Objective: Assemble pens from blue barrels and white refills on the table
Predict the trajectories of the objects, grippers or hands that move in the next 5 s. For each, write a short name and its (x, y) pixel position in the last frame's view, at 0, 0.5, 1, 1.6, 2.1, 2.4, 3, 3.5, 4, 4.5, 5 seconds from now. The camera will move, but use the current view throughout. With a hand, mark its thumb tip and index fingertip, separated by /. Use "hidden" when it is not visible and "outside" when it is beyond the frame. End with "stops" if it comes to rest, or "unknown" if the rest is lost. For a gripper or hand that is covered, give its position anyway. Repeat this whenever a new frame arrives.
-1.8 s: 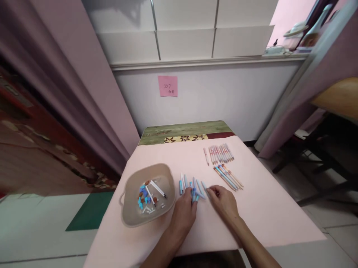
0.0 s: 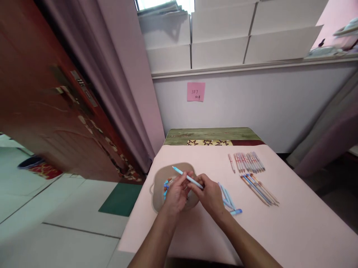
light blue pen: (189, 178) (189, 175) (196, 179) (191, 176) (190, 180) (196, 179) (239, 188) (239, 192) (251, 185) (248, 186) (244, 187)
light blue pen grip section: hidden (167, 169) (175, 174) (180, 180) (179, 181) (168, 178) (222, 200) hidden hidden hidden hidden
beige pen: hidden hidden hidden hidden hidden hidden hidden hidden (257, 178) (237, 178) (196, 186)
left hand: (187, 173)/(188, 173) (177, 171)/(178, 171) (177, 180)/(177, 178) (180, 185)/(181, 182) (180, 184)/(180, 182) (173, 179)/(171, 176) (227, 209)/(224, 195) (234, 214)/(240, 212) (227, 209)/(233, 206) (195, 206)/(204, 196) (192, 179)/(191, 177)
right hand: (192, 181)/(194, 188) (191, 181)/(194, 179) (196, 181)/(195, 180) (196, 175)/(192, 173) (195, 179)/(192, 176) (201, 181)/(199, 183) (243, 190)/(242, 192) (258, 187)/(258, 187) (261, 189)/(260, 188) (242, 185)/(241, 185) (201, 183)/(197, 198)

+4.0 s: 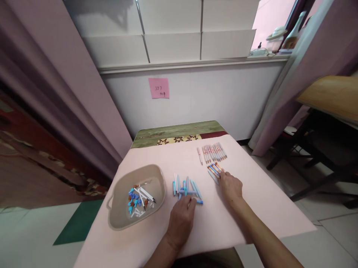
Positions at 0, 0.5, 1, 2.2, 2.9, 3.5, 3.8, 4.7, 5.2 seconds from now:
beige pen: (217, 170) (198, 174) (156, 191) (153, 189) (157, 184) (202, 186) (201, 190) stops
beige pen grip section: hidden hidden hidden (119, 187) (121, 190) (186, 199) stops
left hand: (191, 207)/(196, 202) (156, 213)/(165, 200) (147, 187)/(149, 184) (127, 185)/(126, 186) (128, 193)/(118, 181) (191, 213)/(194, 195) (193, 208)/(200, 196) (180, 204)/(183, 196) (170, 197)/(172, 192)
right hand: (222, 178)/(222, 177) (203, 180)/(203, 179) (156, 189)/(155, 205) (152, 193)/(153, 192) (155, 187)/(155, 184) (203, 187)/(203, 187) (212, 182)/(213, 182) (223, 176)/(224, 177) (222, 178)/(222, 178)

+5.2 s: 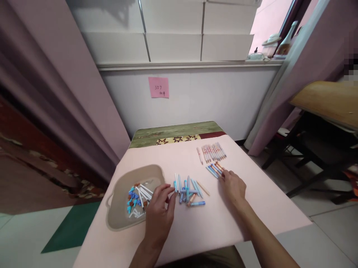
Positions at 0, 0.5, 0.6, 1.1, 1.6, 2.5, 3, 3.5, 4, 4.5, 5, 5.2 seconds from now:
beige pen: (220, 169) (175, 182) (164, 185) (146, 187) (150, 188) (157, 186) (202, 181) (205, 180) (208, 180) stops
beige pen grip section: hidden hidden hidden hidden (124, 186) (126, 191) (182, 203) hidden hidden hidden hidden hidden
blue pen: hidden hidden hidden hidden hidden (216, 175) (216, 175) (216, 175) (215, 169) (158, 190) (141, 191) (142, 193)
left hand: (174, 195)/(176, 191) (173, 182)/(173, 177) (165, 182)/(166, 178) (143, 182)/(146, 182) (134, 183)/(139, 183) (133, 192)/(129, 186) (183, 207)/(183, 199) (198, 202)/(202, 195) (197, 209)/(203, 196) (159, 184)/(160, 181) (145, 187)/(147, 185) (142, 187)/(144, 190)
right hand: (223, 177)/(223, 177) (182, 185)/(182, 189) (170, 189)/(170, 198) (154, 185)/(156, 198) (153, 190)/(158, 193) (159, 190)/(157, 187) (208, 183)/(208, 181) (216, 184)/(215, 183) (218, 181)/(220, 183) (172, 190)/(168, 206) (155, 189)/(155, 201) (150, 195)/(154, 194)

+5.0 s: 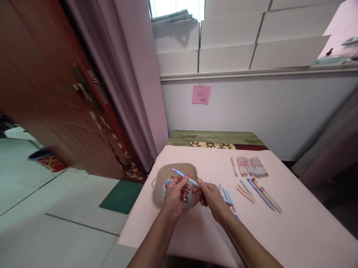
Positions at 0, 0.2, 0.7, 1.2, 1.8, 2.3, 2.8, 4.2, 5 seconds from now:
blue pen: (187, 178) (188, 180) (197, 183) (200, 178) (244, 197) stops
blue pen grip section: hidden hidden (170, 172) (174, 173) (225, 206) hidden hidden hidden hidden
blue pen: (260, 194) (260, 194) (260, 194) (260, 194) (260, 194) (258, 184) (204, 178) (193, 181) (215, 179)
blue pen grip section: hidden hidden hidden hidden hidden hidden hidden (167, 172) (188, 182)
left hand: (189, 176)/(188, 176) (187, 176)/(186, 179) (178, 175)/(176, 178) (177, 177)/(175, 168) (224, 219)/(232, 204) (228, 214)/(230, 205) (207, 176)/(206, 174) (176, 171)/(178, 173) (195, 190)/(189, 177)
right hand: (197, 180)/(194, 191) (193, 184)/(194, 186) (198, 185)/(197, 184) (202, 180)/(201, 178) (245, 199)/(244, 198) (269, 194)/(269, 196) (215, 186)/(212, 195) (195, 183)/(197, 184) (219, 182)/(219, 180)

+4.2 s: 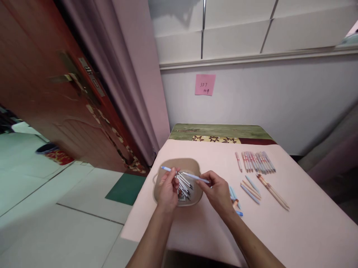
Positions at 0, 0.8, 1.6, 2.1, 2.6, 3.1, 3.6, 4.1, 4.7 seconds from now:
blue pen: (196, 178) (220, 177) hidden hidden (250, 194) (250, 194) (250, 194) (250, 194) hidden
blue pen grip section: (167, 169) (191, 180) (227, 198) hidden hidden hidden hidden hidden hidden
beige pen: (272, 193) (272, 193) (273, 184) (257, 176) (198, 178) (187, 174) (187, 174) (198, 177) (218, 177)
beige pen grip section: hidden hidden hidden hidden hidden hidden hidden (168, 173) (177, 174)
left hand: (177, 168)/(179, 170) (198, 188)/(191, 174) (236, 205)/(232, 192) (238, 193)/(234, 185) (200, 175)/(198, 175) (188, 171)/(189, 171) (187, 170)/(188, 171) (179, 172)/(175, 169) (183, 179)/(177, 168)
right hand: (197, 181)/(200, 181) (223, 179)/(223, 178) (283, 190)/(283, 192) (266, 185)/(265, 189) (206, 189)/(206, 192) (197, 179)/(195, 184) (199, 177)/(195, 184) (201, 179)/(201, 177) (222, 179)/(223, 178)

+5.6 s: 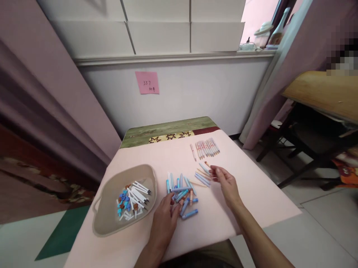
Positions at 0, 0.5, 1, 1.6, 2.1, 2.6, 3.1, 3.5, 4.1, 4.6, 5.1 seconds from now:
beige pen: (211, 168) (202, 167) (144, 189) (129, 193) (128, 194) (142, 193) (162, 181) (186, 190) hidden hidden hidden
beige pen grip section: hidden hidden hidden hidden hidden (106, 193) (111, 193) (143, 194) (180, 208) hidden hidden
pile of pen parts: hidden (182, 199) (182, 199) (182, 199) (182, 199) (182, 199) (182, 199) (182, 199) (182, 199) (184, 194) (177, 186)
left hand: (180, 204)/(178, 194) (177, 191)/(175, 184) (140, 186)/(144, 186) (127, 190)/(134, 189) (126, 192)/(133, 189) (111, 197)/(111, 194) (119, 199)/(115, 191) (147, 199)/(147, 191) (181, 212)/(185, 203) (199, 229)/(193, 198) (190, 204)/(191, 198)
right hand: (220, 169)/(211, 167) (207, 175)/(207, 176) (155, 184)/(152, 206) (140, 196)/(145, 203) (142, 193)/(144, 207) (147, 193)/(147, 190) (166, 175)/(170, 174) (184, 176)/(182, 178) (208, 176)/(211, 179) (206, 174)/(209, 166) (199, 172)/(199, 172)

